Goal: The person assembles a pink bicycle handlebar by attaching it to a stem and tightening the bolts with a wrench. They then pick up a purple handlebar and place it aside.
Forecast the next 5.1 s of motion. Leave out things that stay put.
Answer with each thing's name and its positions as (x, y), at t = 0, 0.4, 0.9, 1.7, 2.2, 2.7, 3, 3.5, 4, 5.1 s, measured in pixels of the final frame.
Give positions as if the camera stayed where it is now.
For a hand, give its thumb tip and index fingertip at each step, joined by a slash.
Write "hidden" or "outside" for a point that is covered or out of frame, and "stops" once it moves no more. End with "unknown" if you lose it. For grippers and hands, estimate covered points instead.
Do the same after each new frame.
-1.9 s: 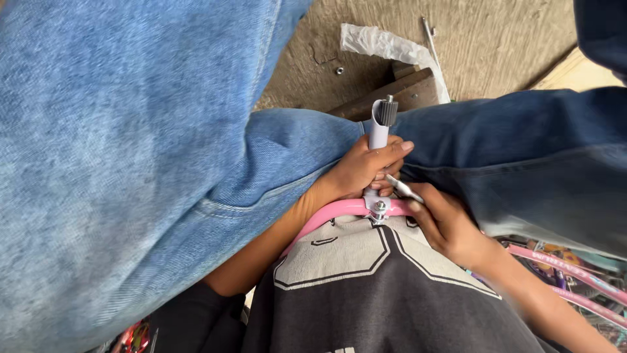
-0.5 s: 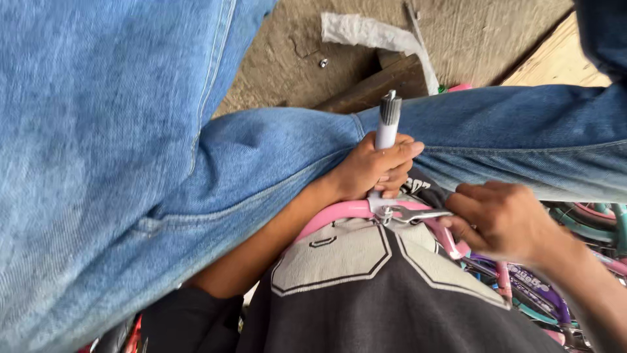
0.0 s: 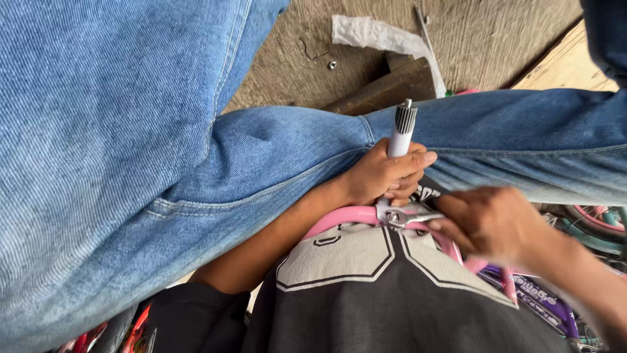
pink handlebar with stem: (390, 216) (389, 220) (382, 214) (386, 213) (383, 199) (364, 229) (357, 243) (347, 232) (352, 179) (349, 186)
steel wrench: (421, 218) (425, 233) (421, 231) (466, 207) (487, 195) (425, 242) (415, 247) (403, 240) (412, 166) (404, 167)
left hand: (429, 154)/(403, 170) (434, 159)/(407, 174) (421, 150)/(398, 169) (425, 133)/(407, 146) (412, 130)/(389, 151) (409, 174)/(383, 193) (411, 194)/(381, 211) (389, 164)/(366, 184) (344, 64)/(346, 89) (361, 85)/(341, 117)
right hand: (432, 228)/(452, 219) (474, 282)/(455, 238) (483, 321)/(472, 284) (303, 214)/(299, 192) (418, 223)/(420, 187) (400, 251)/(389, 222) (388, 257)/(376, 228) (375, 247)/(368, 224) (381, 171)/(361, 167) (426, 168)/(419, 151)

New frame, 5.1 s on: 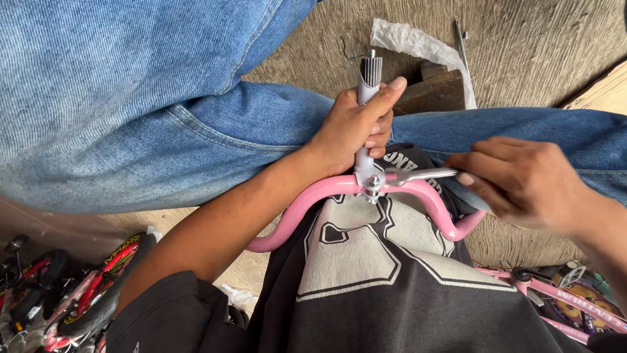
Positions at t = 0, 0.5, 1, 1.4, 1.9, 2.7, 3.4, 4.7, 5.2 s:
pink handlebar with stem: (371, 183) (365, 198) (365, 188) (396, 122) outside outside hidden hidden hidden
steel wrench: (431, 175) (398, 196) (369, 200) outside outside outside outside outside outside
left hand: (399, 84)/(374, 115) (412, 120)/(389, 139) (411, 111)/(395, 135) (438, 8)/(410, 46) outside/(424, 18) outside unknown
right hand: (454, 178)/(450, 161) (423, 207)/(427, 194) (402, 231)/(420, 216) (581, 178)/(611, 171) outside outside outside outside outside

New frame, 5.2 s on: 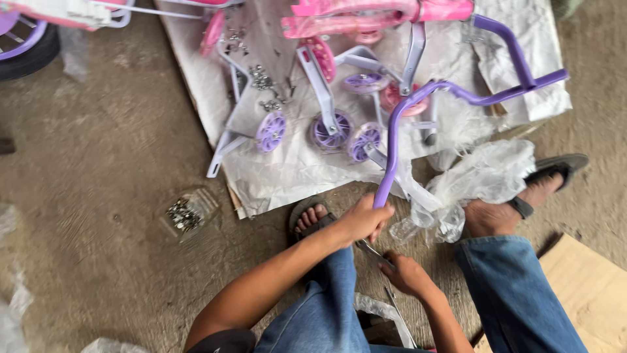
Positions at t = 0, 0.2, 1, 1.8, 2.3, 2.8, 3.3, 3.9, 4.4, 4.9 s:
steel wrench: (375, 255) (387, 250) (387, 250) (387, 250) (387, 250) hidden hidden hidden hidden hidden
purple handlebar with stem: (438, 85) (437, 115) (455, 140) (405, 123) (442, 86) stops
pink bicycle frame with fork: (431, 8) (431, 8) (431, 8) (431, 8) (431, 8) (431, 8) (431, 8) (431, 8) outside outside
left hand: (397, 207)/(388, 215) (401, 247)/(395, 250) (407, 309)/(393, 290) (387, 233)/(390, 222) (389, 161)/(392, 147) (458, 74)/(466, 47) (388, 55)/(379, 28) (364, 10)/outside (393, 30)/(387, 22) outside
right hand: (375, 262)/(380, 254) (407, 222)/(396, 219) (431, 221)/(435, 208) (399, 159)/(417, 151) (451, 80)/(458, 75) outside outside outside outside outside

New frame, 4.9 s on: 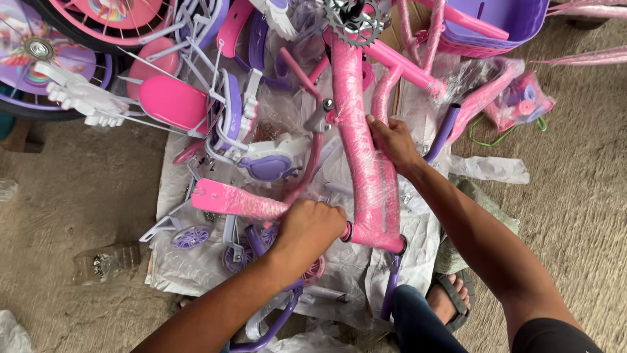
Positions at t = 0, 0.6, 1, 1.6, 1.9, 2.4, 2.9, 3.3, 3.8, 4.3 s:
purple handlebar with stem: (400, 230) (400, 230) (400, 230) (400, 230) (400, 230) (400, 230) (379, 199) (365, 199) (331, 135) (219, 140)
pink bicycle frame with fork: (361, 137) (401, 86) outside outside outside outside (607, 144) (589, 135) stops
clear plastic bag of metal parts: hidden (412, 188) (412, 188) (412, 188) (412, 188) (412, 188) (412, 188) (412, 188) (406, 180) (482, 158)
left hand: (327, 220)/(328, 219) (317, 256)/(314, 251) (471, 305)/(483, 290) (509, 292)/(522, 253) (405, 235)/(400, 204) (389, 243)/(385, 217) (393, 222)/(374, 216) (359, 224)/(361, 226) (304, 180)/(308, 176) (191, 177)/(203, 173)
right hand: (362, 108)/(358, 128) (437, 74)/(418, 67) outside outside outside (585, 94)/(603, 91) unknown

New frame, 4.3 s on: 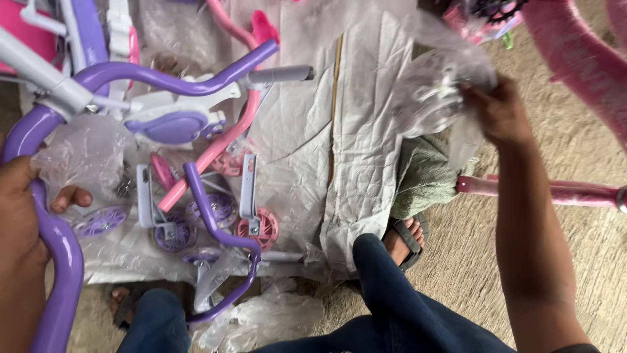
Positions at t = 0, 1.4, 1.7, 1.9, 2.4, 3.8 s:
purple handlebar with stem: (67, 96) hidden (66, 172) (108, 146) (169, 132) (211, 142)
clear plastic bag of metal parts: (441, 86) hidden hidden (390, 7) (390, 7) hidden
right hand: (453, 77)/(453, 78) (259, 221)/(239, 192) (250, 244)/(242, 219) (265, 243)/(247, 219) (348, 92)/(350, 61) (415, 60)/(422, 18)

